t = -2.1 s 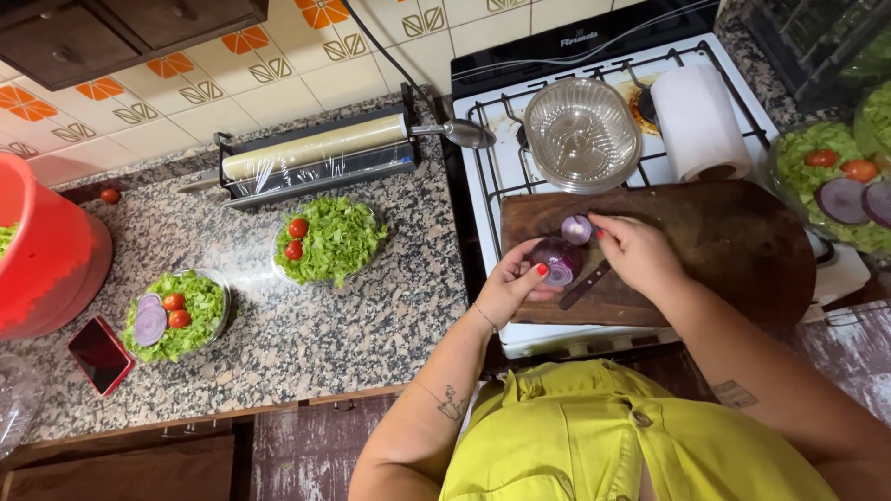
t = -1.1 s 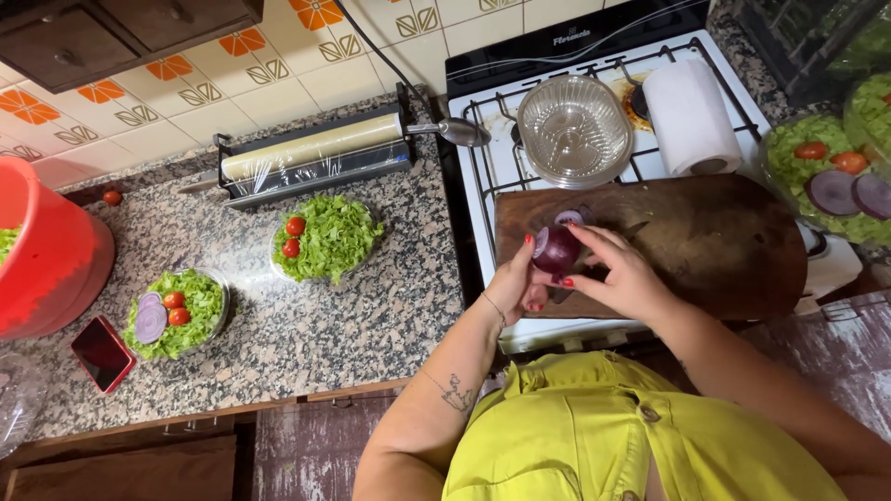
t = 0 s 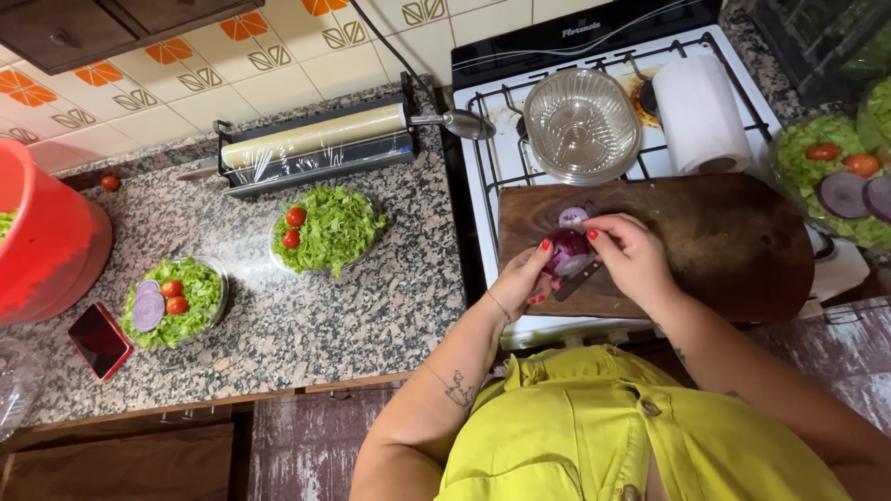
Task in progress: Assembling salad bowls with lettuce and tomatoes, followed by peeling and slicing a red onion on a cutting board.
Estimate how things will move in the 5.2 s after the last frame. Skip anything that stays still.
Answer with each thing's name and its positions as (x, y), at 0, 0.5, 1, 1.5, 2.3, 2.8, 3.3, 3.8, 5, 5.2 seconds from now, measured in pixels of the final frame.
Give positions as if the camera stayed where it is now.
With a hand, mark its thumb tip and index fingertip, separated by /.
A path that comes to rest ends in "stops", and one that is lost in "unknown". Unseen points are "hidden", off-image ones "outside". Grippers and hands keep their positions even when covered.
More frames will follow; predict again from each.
whole red onion: (568, 253) (563, 261) (562, 258) (554, 254) (550, 252) (551, 252) (548, 251) stops
left hand: (548, 238)/(559, 259) (555, 237)/(547, 261) (566, 253)/(549, 259) (546, 245)/(545, 254) (544, 243)/(540, 254) (546, 244)/(540, 256) (546, 244)/(538, 255) (548, 245)/(538, 255) (549, 250)/(529, 253) (550, 249)/(529, 252)
right hand: (590, 235)/(584, 224) (575, 254)/(569, 248) (589, 233)/(581, 228) (591, 225)/(581, 219) (578, 256)/(564, 231) (575, 259)/(565, 233) (569, 262)/(563, 234) (571, 262)/(565, 234) (573, 254)/(574, 252) (572, 254)/(575, 253)

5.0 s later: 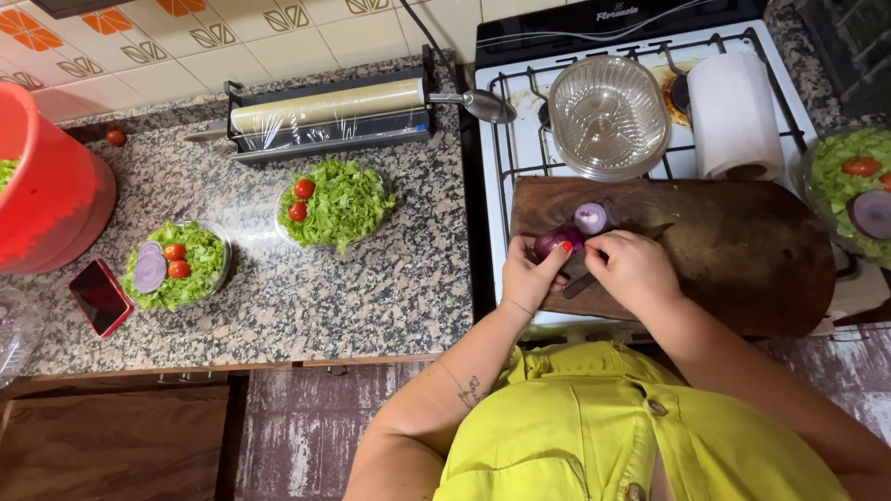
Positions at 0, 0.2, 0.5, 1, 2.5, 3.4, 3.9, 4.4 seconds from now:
whole red onion: (560, 244) (560, 244) (559, 245) (563, 247) (560, 243) (560, 248) (558, 247) (542, 240)
left hand: (567, 245)/(545, 246) (568, 245)/(545, 246) (565, 243)/(547, 248) (563, 240)/(551, 249) (565, 241)/(543, 245) (560, 246)/(548, 246) (543, 245)/(547, 240) (510, 234)/(554, 237)
right hand: (591, 252)/(592, 249) (589, 251)/(592, 251) (593, 249)/(594, 247) (587, 258)/(579, 226) (585, 249)/(589, 248) (584, 254)/(586, 240) (592, 234)/(598, 235) (604, 216)/(609, 212)

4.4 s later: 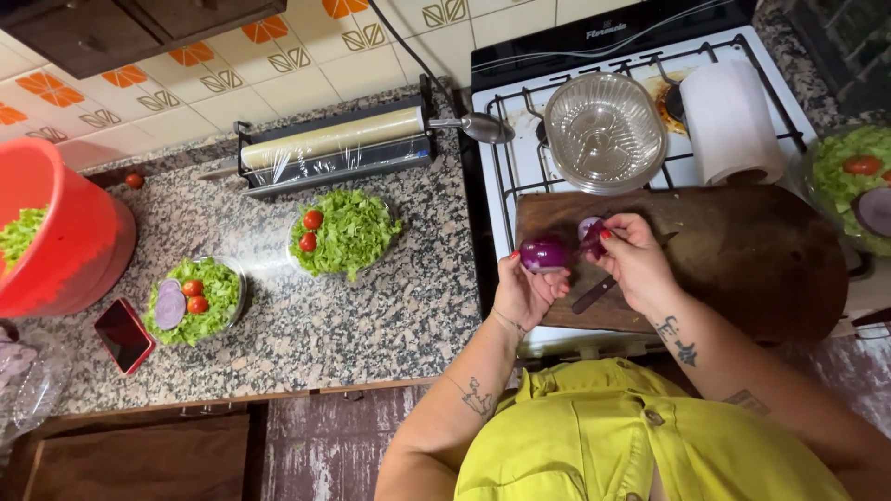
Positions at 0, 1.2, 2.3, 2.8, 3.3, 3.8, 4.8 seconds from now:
whole red onion: (544, 256) (564, 249) (563, 264) (547, 256) (551, 248) (569, 245) (570, 250)
left hand: (513, 252)/(556, 253) (548, 246)/(550, 234) (566, 272)/(546, 236) (551, 264)/(535, 229) (558, 258)/(530, 225) (565, 252)/(542, 224) (543, 245)/(562, 245)
right hand: (603, 230)/(608, 225) (580, 263)/(582, 232) (596, 271)/(590, 260) (576, 266)/(573, 255) (583, 257)/(581, 249) (608, 237)/(610, 237) (603, 260)/(595, 238)

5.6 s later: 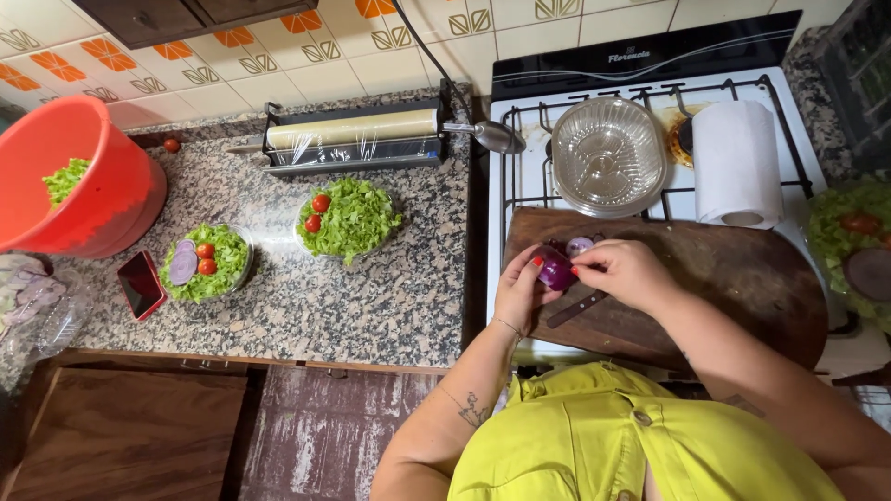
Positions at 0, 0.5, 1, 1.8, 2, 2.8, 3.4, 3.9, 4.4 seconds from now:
left hand: (539, 257)/(541, 245) (541, 258)/(538, 243) (541, 258)/(537, 241) (540, 260)/(534, 243) (540, 259)/(534, 243) (529, 262)/(531, 245) (534, 266)/(532, 244) (536, 266)/(527, 241) (515, 261)/(525, 249)

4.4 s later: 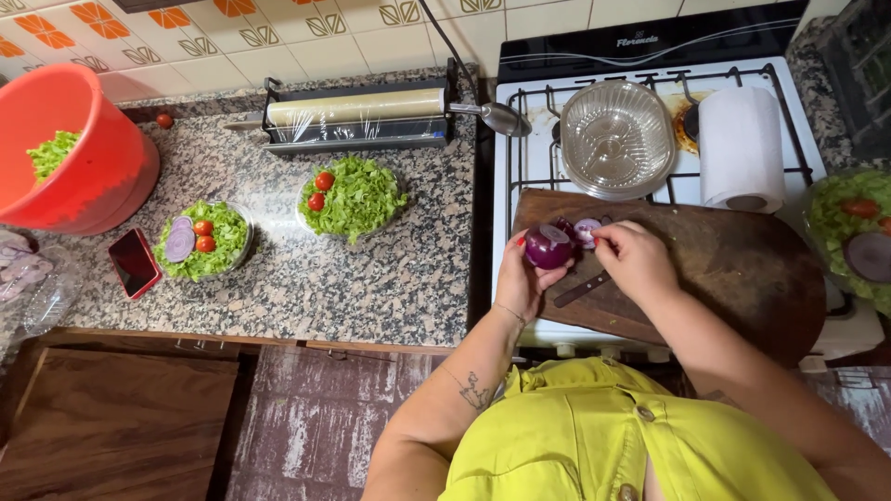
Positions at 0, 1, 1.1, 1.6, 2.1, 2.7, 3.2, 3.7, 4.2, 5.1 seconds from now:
left hand: (523, 243)/(533, 231) (562, 251)/(550, 232) (563, 253)/(549, 232) (551, 249)/(547, 234) (504, 233)/(566, 265) (544, 236)/(548, 239) (547, 242)/(548, 240) (534, 229)/(551, 252) (543, 227)/(549, 251) (521, 225)/(563, 254)
right hand: (599, 243)/(596, 238) (574, 281)/(570, 231) (575, 280)/(568, 230) (585, 265)/(571, 231) (588, 240)/(581, 229) (559, 277)/(559, 231) (575, 274)/(559, 231) (562, 278)/(554, 253) (561, 275)/(560, 261) (560, 275)/(552, 236)

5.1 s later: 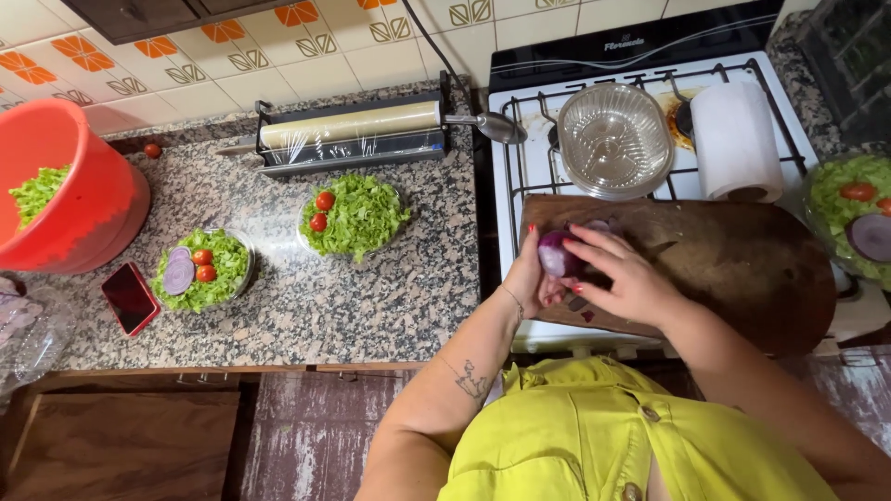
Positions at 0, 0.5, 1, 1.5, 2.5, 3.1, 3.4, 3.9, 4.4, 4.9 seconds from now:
left hand: (531, 231)/(574, 257) (575, 274)/(554, 225) (576, 277)/(545, 241) (569, 274)/(548, 243) (582, 258)/(560, 239) (582, 258)/(561, 241) (582, 259)/(561, 242) (567, 250)/(547, 238) (569, 250)/(554, 239) (558, 250)/(554, 238)
right hand: (578, 278)/(569, 240) (599, 241)/(586, 223) (590, 242)/(579, 230) (585, 276)/(580, 230) (599, 269)/(588, 225) (599, 270)/(587, 225) (604, 270)/(586, 225) (593, 262)/(595, 246) (596, 269)/(596, 257) (605, 257)/(614, 243)

